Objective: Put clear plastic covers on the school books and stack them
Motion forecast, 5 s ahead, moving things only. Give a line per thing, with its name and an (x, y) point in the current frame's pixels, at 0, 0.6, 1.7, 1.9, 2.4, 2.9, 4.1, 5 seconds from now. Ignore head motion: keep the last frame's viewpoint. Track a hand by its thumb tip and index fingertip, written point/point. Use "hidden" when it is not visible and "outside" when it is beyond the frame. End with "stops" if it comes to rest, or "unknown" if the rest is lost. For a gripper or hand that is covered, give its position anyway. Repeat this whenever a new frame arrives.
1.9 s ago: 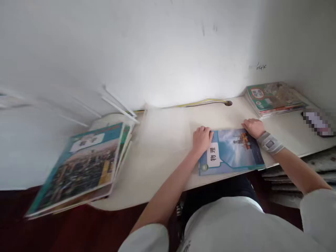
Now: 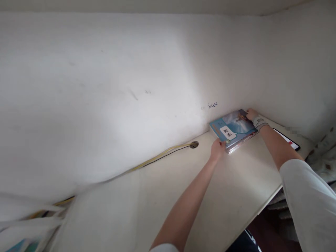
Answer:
clear plastic book cover: hidden hidden (130, 218) (132, 215) (107, 228) (118, 211) (185, 214) (183, 205)
math textbook with cityscape cover: (21, 246) (21, 246) (21, 246) (21, 246) (21, 246) (21, 246) (21, 246) outside
left hand: (223, 143)/(223, 143) (207, 159)/(207, 154) (126, 236)/(130, 223) (149, 226)/(135, 218) (104, 247)/(115, 241) outside outside outside

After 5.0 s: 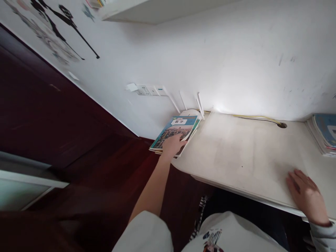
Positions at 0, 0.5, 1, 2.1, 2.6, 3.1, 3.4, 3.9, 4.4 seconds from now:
clear plastic book cover: (257, 154) (257, 154) (257, 154) (257, 154) (257, 154) (257, 154) (257, 154) (288, 151) (287, 150)
math textbook with cityscape cover: (175, 134) (180, 130) (188, 125) (236, 142) (235, 144) (243, 139) (247, 142) (251, 143) (252, 144)
right hand: (288, 182)/(289, 174) (287, 183)/(288, 175) (287, 180)/(286, 174) (286, 178)/(287, 173) (287, 179)/(287, 173) (286, 178)/(287, 171) (284, 175)/(290, 166) (288, 175)/(291, 166) (286, 175)/(288, 167)

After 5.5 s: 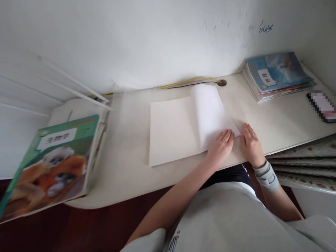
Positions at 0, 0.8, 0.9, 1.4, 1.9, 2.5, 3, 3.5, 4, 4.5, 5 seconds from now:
math textbook with cityscape cover: (192, 126) (193, 129) (193, 129) (193, 129) (194, 130) (197, 130) (197, 131) (197, 131) (198, 129) stops
left hand: (230, 141)/(233, 135) (229, 148)/(232, 140) (222, 145)/(226, 137) (220, 146)/(224, 140) (230, 152)/(231, 143) (219, 91)/(222, 91) unknown
right hand: (243, 136)/(241, 125) (239, 137)/(238, 130) (238, 137)/(239, 130) (237, 138)/(238, 129) (235, 139)/(237, 130) (233, 139)/(235, 131) (233, 139)/(235, 131) (234, 138)/(235, 131) (233, 140)/(235, 130) (234, 139)/(235, 131) (241, 137)/(243, 127)

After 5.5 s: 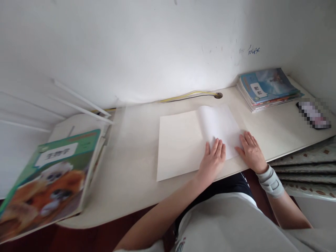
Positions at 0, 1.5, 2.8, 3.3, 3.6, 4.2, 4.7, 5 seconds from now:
clear plastic book cover: (235, 125) (238, 125) (233, 137) (207, 135) (205, 138) (210, 139) (209, 145) (163, 145)
math textbook with cityscape cover: (200, 139) (206, 137) (191, 150) (219, 141) (220, 141) (217, 142) (217, 144) (217, 147)
left hand: (219, 154)/(224, 145) (230, 154)/(232, 146) (190, 133)/(179, 141) (216, 132)/(212, 140) (217, 136)/(208, 144) (223, 141)/(214, 129) (207, 141)/(203, 122) (147, 157)/(142, 142)
right hand: (236, 147)/(240, 136) (238, 147)/(240, 136) (207, 157)/(202, 133) unknown

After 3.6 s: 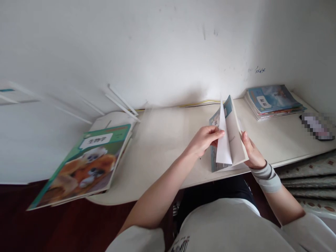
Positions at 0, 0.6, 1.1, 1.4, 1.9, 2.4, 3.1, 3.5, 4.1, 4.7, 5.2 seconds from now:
clear plastic book cover: (215, 137) (219, 139) (218, 144) (177, 143) (189, 151) (190, 152) (194, 148) (194, 148) (194, 148) (189, 146) (191, 146)
math textbook with cityscape cover: (229, 137) (226, 139) (226, 141) (225, 147) (230, 145) (233, 144) (233, 143) (231, 141) (224, 141) (220, 144) (226, 145)
left hand: (227, 131)/(219, 139) (231, 138)/(224, 129) (218, 137)/(215, 123) (168, 148)/(163, 137) (166, 157)/(169, 153) (166, 160)/(168, 156) (219, 148)/(211, 139) (223, 146)/(213, 137) (197, 162)/(186, 149) (189, 164)/(189, 152) (195, 163)/(190, 152)
right hand: (244, 131)/(227, 126) (234, 135)/(228, 123) (234, 137)/(228, 126) (237, 142)/(234, 132) (240, 142)/(238, 136) (245, 141)/(243, 135) (250, 141)/(250, 136) (243, 144)/(240, 131) (206, 153)/(204, 137) (194, 153)/(192, 140) (200, 128)/(202, 117)

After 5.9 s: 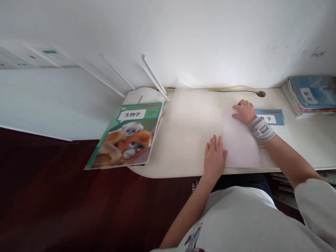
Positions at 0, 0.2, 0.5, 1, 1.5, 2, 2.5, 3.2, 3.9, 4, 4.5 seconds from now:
clear plastic book cover: (218, 132) (217, 131) (217, 130) (219, 129) (222, 135) (220, 132) (221, 134) (224, 134) (223, 136) stops
left hand: (223, 151)/(220, 137) (222, 150)/(219, 137) (219, 150)/(218, 137) (216, 149)/(213, 135) (233, 170)/(232, 155) (229, 159)/(225, 147) (221, 163)/(221, 159) (231, 166)/(232, 160) (242, 162)/(246, 149) (240, 161)/(244, 149) (235, 162)/(240, 151)
right hand: (232, 114)/(232, 110) (232, 113)/(231, 108) (229, 116)/(230, 112) (233, 121)/(231, 116) (229, 110)/(228, 107) (230, 125)/(227, 117) (236, 161)/(229, 159) (239, 148)/(231, 145) (236, 124)/(236, 109) (236, 125)/(236, 109) (238, 120)/(239, 107)

